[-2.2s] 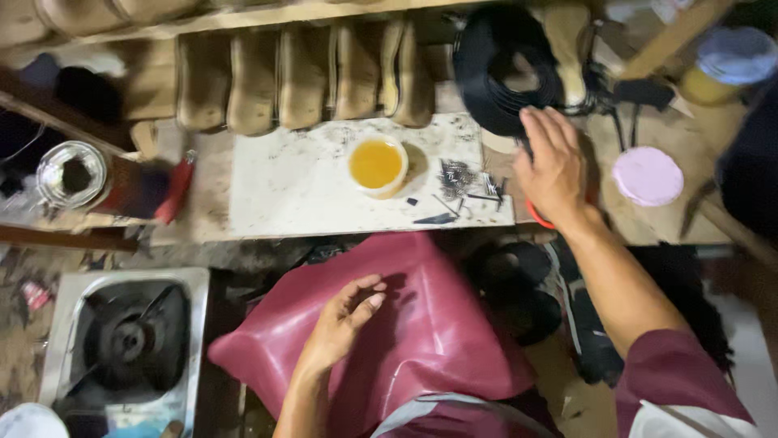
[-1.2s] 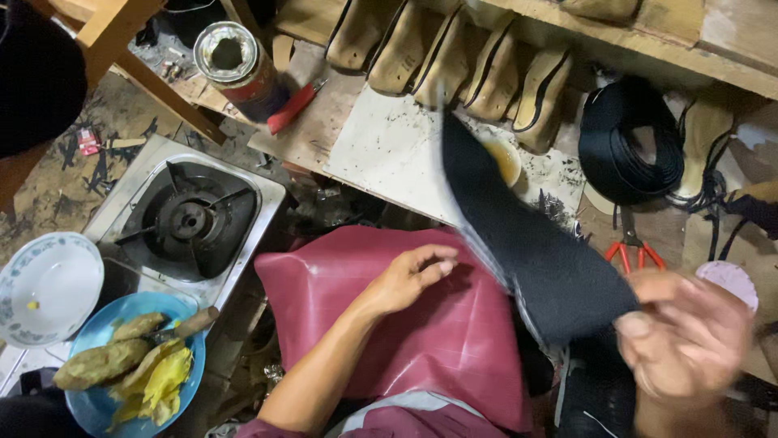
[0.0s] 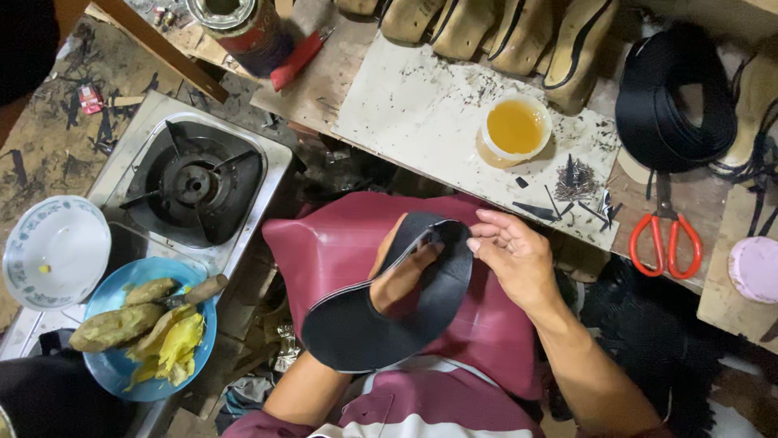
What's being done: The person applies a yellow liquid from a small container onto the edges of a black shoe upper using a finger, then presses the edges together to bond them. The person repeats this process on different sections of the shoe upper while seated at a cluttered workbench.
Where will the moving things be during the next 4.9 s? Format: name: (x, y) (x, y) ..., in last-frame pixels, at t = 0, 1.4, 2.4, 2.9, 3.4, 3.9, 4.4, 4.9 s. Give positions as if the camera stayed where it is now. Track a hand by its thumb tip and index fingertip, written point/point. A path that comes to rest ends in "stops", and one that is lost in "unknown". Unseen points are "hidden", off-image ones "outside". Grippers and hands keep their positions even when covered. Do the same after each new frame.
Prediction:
black shoe upper: (395, 319) (345, 244) (365, 187) (378, 196) (363, 215) (356, 237) (354, 243) (373, 274)
left hand: (434, 250)/(433, 234) (429, 251)/(427, 219) (416, 241)/(435, 201) (429, 245)/(450, 200) (424, 248)/(450, 202) (414, 242)/(422, 195) (423, 240)/(432, 191) (437, 231)/(434, 187)
right hand: (475, 243)/(480, 214) (460, 246)/(465, 218) (484, 252)/(455, 231) (489, 233)/(460, 226) (501, 247)/(464, 239) (502, 186)/(520, 143) (479, 250)/(452, 235) (481, 268)/(455, 258)

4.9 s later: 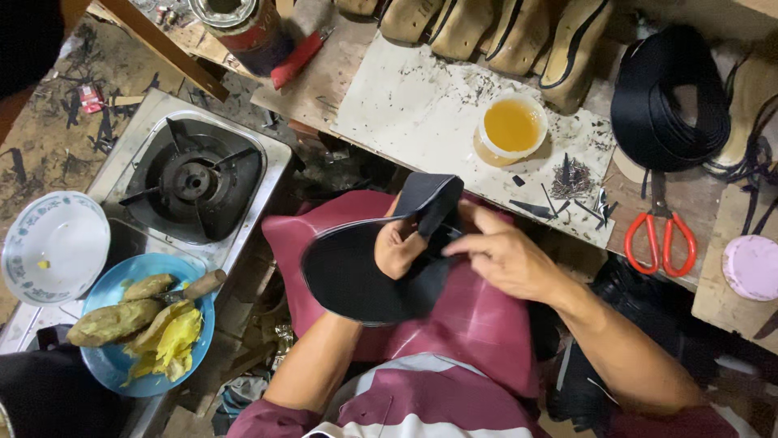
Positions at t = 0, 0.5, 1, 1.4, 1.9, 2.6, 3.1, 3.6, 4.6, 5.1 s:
black shoe upper: (371, 268) (393, 259) (427, 263) (422, 283) (440, 273) (337, 268) (356, 270) (404, 280) (401, 255) (411, 272)
left hand: (434, 226)/(431, 183) (416, 226)/(426, 186) (419, 220)/(411, 202) (431, 235)/(416, 215) (424, 222)/(430, 212) (419, 228)/(424, 225) (427, 231)/(438, 233) (425, 228)/(435, 219) (417, 222)/(428, 224) (434, 220)/(444, 222)
right hand: (478, 263)/(452, 254) (479, 267)/(444, 250) (441, 256)/(452, 208) (444, 239)/(458, 195) (462, 221)/(472, 176) (492, 206)/(495, 197) (469, 239)/(452, 217) (468, 251)/(449, 237) (496, 169)/(514, 132) (473, 242)/(456, 204)

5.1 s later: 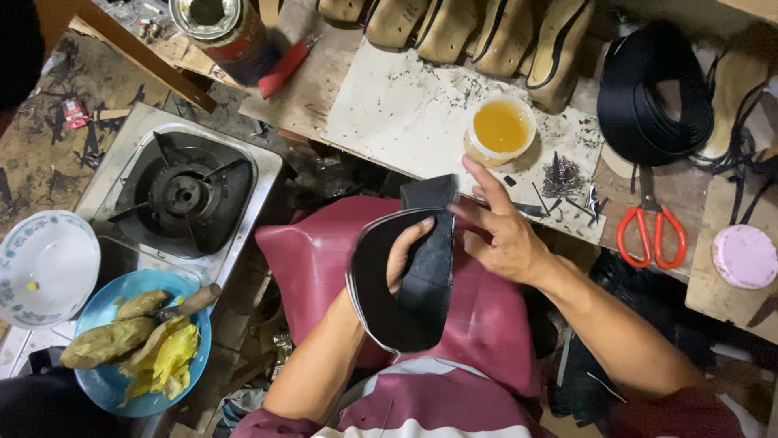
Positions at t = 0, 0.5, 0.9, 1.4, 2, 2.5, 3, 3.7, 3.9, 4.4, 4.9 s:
black shoe upper: (407, 274) (393, 249) (417, 239) (344, 285) (390, 272) (391, 265) (400, 264) (406, 285) (404, 258) (403, 267) (396, 270)
left hand: (429, 221)/(439, 223) (415, 200)/(432, 201) (389, 205)/(381, 178) (385, 204)/(391, 208) (389, 192)/(402, 186) (392, 200)/(397, 196) (405, 199)/(415, 196) (423, 219)/(434, 226) (410, 222)/(425, 218) (412, 229)/(430, 233) (389, 208)/(405, 207)
right hand: (468, 241)/(449, 204) (470, 257)/(444, 245) (495, 205)/(478, 193) (489, 170)/(501, 162) (449, 252)/(440, 220) (481, 175)/(502, 136) (457, 241)/(438, 222) (450, 238)/(451, 199) (451, 244)/(441, 219) (455, 252)/(434, 240) (457, 263)/(445, 240)

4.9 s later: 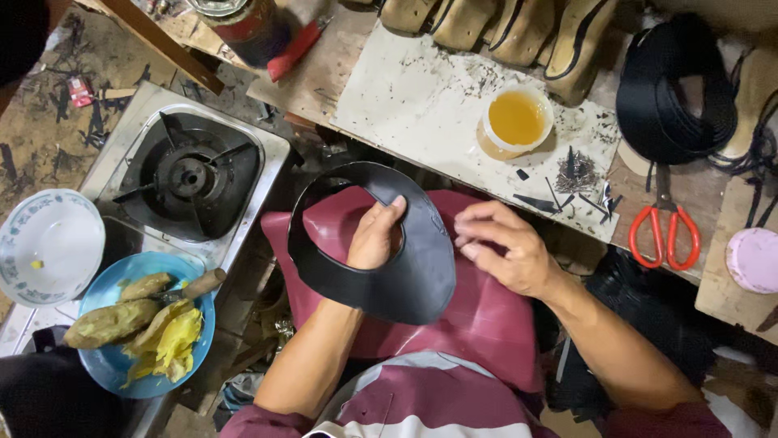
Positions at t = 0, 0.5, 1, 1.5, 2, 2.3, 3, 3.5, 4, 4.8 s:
black shoe upper: (404, 262) (406, 243) (404, 241) (407, 251) (403, 257) (403, 256) (400, 246) (393, 238) (382, 251) (405, 269)
left hand: (400, 198)/(415, 198) (416, 210)/(425, 225) (417, 214)/(427, 223) (412, 212)/(425, 224) (418, 234)/(435, 231) (421, 243)/(437, 236) (407, 217)/(426, 217) (416, 227)/(431, 228) (391, 207)/(407, 211) (403, 205)/(439, 229)
right hand: (467, 256)/(456, 233) (512, 164)/(526, 141) (481, 241)/(465, 217) (481, 255)/(462, 250) (471, 250)/(459, 233) (467, 244)/(445, 235) (471, 254)/(456, 249) (486, 210)/(469, 195) (507, 160)/(521, 154) (468, 245)/(452, 242)

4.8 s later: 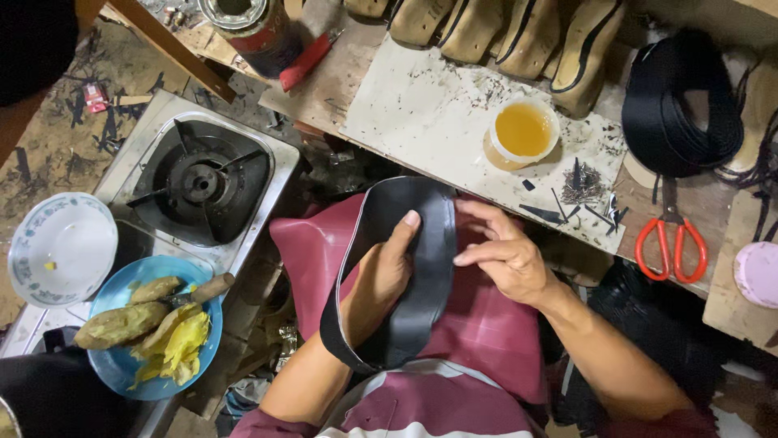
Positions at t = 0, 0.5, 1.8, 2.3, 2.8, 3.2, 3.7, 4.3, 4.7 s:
black shoe upper: (411, 277) (421, 277) (378, 212) (384, 199) (415, 222) (412, 207) (424, 241) outside outside
left hand: (409, 213)/(445, 238) (438, 241)/(446, 224) (421, 230)/(431, 229) (432, 227)/(444, 225) (440, 231)/(451, 228) (447, 233)/(457, 234) (476, 262)/(484, 257) (473, 326)/(477, 307) (455, 329)/(461, 310)
right hand: (473, 254)/(458, 251) (475, 242)/(462, 227) (510, 175)/(522, 163) (468, 263)/(443, 247) (478, 254)/(461, 251) (482, 264)/(467, 248) (461, 356)/(510, 297) outside outside

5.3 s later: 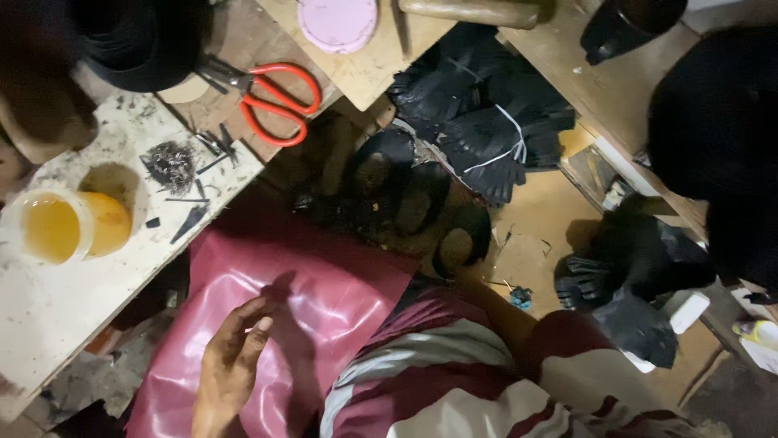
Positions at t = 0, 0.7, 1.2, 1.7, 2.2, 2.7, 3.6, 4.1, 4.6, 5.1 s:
black shoe upper: (136, 39) (136, 39) (136, 39) (171, 387) (152, 386) (138, 386) (197, 357) (201, 356) (173, 398) (169, 389)
left hand: (267, 327)/(265, 301) (223, 301)/(222, 278) (188, 315)/(192, 293) (66, 334)/(22, 300) (74, 324)/(87, 300) (40, 334)/(59, 329) (127, 288)/(142, 290) (145, 285)/(139, 314) (151, 311)/(126, 315) (134, 319)/(100, 311)
right hand: (443, 238)/(472, 220) (285, 129)/(279, 97) outside (147, 252)/(121, 229) (154, 275)/(129, 246) (153, 268)/(128, 241) (115, 288)/(75, 266) (103, 284)/(56, 274) (119, 326)/(68, 300) (103, 287)/(71, 260)

